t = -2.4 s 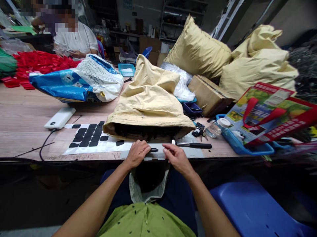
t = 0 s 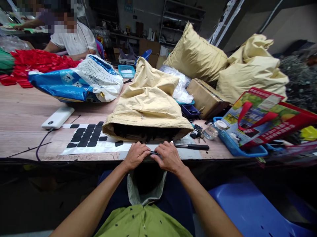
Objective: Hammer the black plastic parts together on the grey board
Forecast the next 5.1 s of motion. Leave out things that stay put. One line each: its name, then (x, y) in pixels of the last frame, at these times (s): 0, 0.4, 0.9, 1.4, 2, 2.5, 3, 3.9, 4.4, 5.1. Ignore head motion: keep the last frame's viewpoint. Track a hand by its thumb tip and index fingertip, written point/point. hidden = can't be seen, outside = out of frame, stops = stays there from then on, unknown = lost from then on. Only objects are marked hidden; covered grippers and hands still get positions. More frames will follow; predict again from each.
small mallet with yellow tip and black handle: (189, 146) (189, 146) (189, 146) (189, 146) (189, 146) (188, 146) (181, 156) (169, 161) (192, 146) (190, 144)
black pen-shaped plastic part: hidden hidden hidden hidden (148, 145) (150, 150) (150, 150) (150, 150) (150, 151) (160, 177)
left hand: (151, 151)/(151, 153) (150, 151)/(151, 154) (153, 159)/(152, 159) (155, 176)/(156, 176) (151, 152)/(153, 150) (148, 152)/(151, 149) (151, 153)/(150, 149) (152, 152)/(151, 149) (150, 153)/(150, 149) (160, 176)/(159, 172)
right hand: (152, 156)/(157, 154) (150, 156)/(155, 157) (159, 154)/(159, 153) (158, 153)/(159, 153) (158, 154)/(159, 153) (193, 151)/(186, 145) (182, 157)/(179, 154) (169, 164)/(165, 152) (191, 147)/(184, 145) (185, 141)/(185, 143)

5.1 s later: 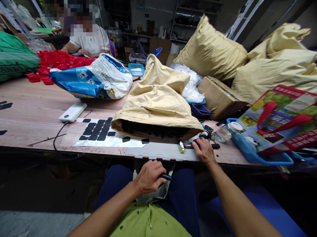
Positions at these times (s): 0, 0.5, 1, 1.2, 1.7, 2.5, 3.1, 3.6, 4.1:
left hand: (165, 176)/(164, 171) (165, 171)/(166, 167) (174, 119)/(175, 111) (174, 118)/(175, 109) (175, 119)/(175, 110) (174, 125)/(173, 114) (167, 131)/(167, 118) (167, 112)/(166, 115) unknown
right hand: (193, 142)/(193, 144) (192, 143)/(193, 144) (189, 145)/(193, 145) (189, 146)/(193, 146) (190, 146)/(193, 145) (191, 146)/(193, 146) (190, 145)/(193, 145) (192, 131)/(195, 122) (188, 113)/(186, 115)

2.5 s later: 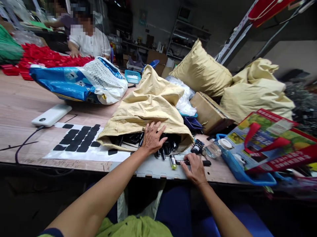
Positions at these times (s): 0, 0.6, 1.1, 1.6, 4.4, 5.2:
left hand: (166, 137)/(165, 125) (159, 143)/(160, 130) (160, 123)/(158, 125) unknown
right hand: (182, 161)/(184, 160) (181, 160)/(184, 160) (184, 145)/(187, 136) (181, 126)/(178, 128) (144, 107)/(143, 104) (135, 103)/(137, 104)

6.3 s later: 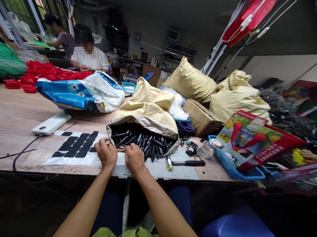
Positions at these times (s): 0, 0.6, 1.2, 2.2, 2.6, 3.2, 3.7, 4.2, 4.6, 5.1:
small mallet with yellow tip and black handle: (185, 163) (185, 164) (190, 173) (155, 180) (160, 178) (196, 181) (192, 174) stops
black pen-shaped plastic part: hidden (147, 153) (142, 163) (141, 162) (141, 163) (143, 162) (143, 162) hidden hidden hidden
black pen-shaped plastic part: hidden hidden hidden hidden hidden hidden hidden hidden (147, 148) (141, 163)
left hand: (109, 144)/(109, 139) (149, 157)/(146, 156) (141, 165)/(141, 162) (142, 166)/(141, 163) (141, 166)/(142, 162) (140, 161)/(142, 162) (140, 157)/(136, 166) (142, 201)/(142, 199) (147, 151)/(144, 150) (141, 166)/(140, 165)
right hand: (127, 151)/(125, 152) (187, 163)/(184, 160) (187, 170)/(187, 169) (156, 179)/(150, 168) (161, 178)/(157, 167) (196, 176)/(194, 169) (193, 170)/(189, 163) (193, 170)/(189, 163) (192, 170)/(189, 164) (156, 166)/(153, 166)

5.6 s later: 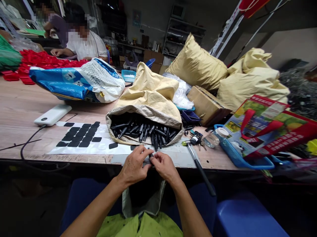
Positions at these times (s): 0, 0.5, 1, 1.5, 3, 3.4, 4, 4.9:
small mallet with yellow tip and black handle: (198, 165) (197, 163) (177, 166) (156, 170) (202, 166) stops
black pen-shaped plastic part: (151, 157) (145, 154) (144, 153) (144, 152) (148, 157) stops
left hand: (149, 164)/(155, 153) (147, 156)/(146, 152) (146, 156)/(145, 152) (146, 155)/(146, 153) (144, 155)/(146, 156) (141, 155)/(144, 156) stops
right hand: (151, 158)/(151, 162) (191, 155)/(195, 153) (173, 163)/(176, 156) (156, 168)/(152, 155) (147, 159)/(151, 160) (145, 158)/(149, 162) (147, 162)/(151, 161) (149, 157)/(150, 161)

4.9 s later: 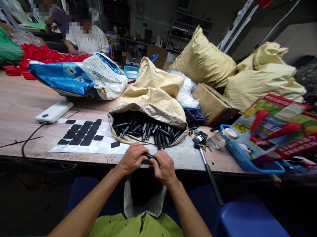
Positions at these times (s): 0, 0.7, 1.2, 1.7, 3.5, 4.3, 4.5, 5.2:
small mallet with yellow tip and black handle: (208, 169) (208, 169) (208, 169) (208, 169) (179, 176) (170, 176) (189, 170) (202, 170)
black pen-shaped plastic part: (150, 157) (147, 166) (153, 190) hidden hidden hidden hidden hidden
left hand: (145, 155)/(147, 155) (147, 167)/(149, 166) (152, 190)/(152, 188) (153, 181)/(152, 181) (152, 159)/(152, 155) (151, 158)/(152, 155) (151, 155)/(151, 155) (150, 153)/(148, 157)
right hand: (153, 158)/(153, 162) (168, 156)/(164, 155) (165, 158)/(163, 157) (163, 158)/(161, 158) (170, 172)/(172, 159) (168, 171)/(166, 157) (186, 166)/(186, 153) (158, 158)/(159, 153)

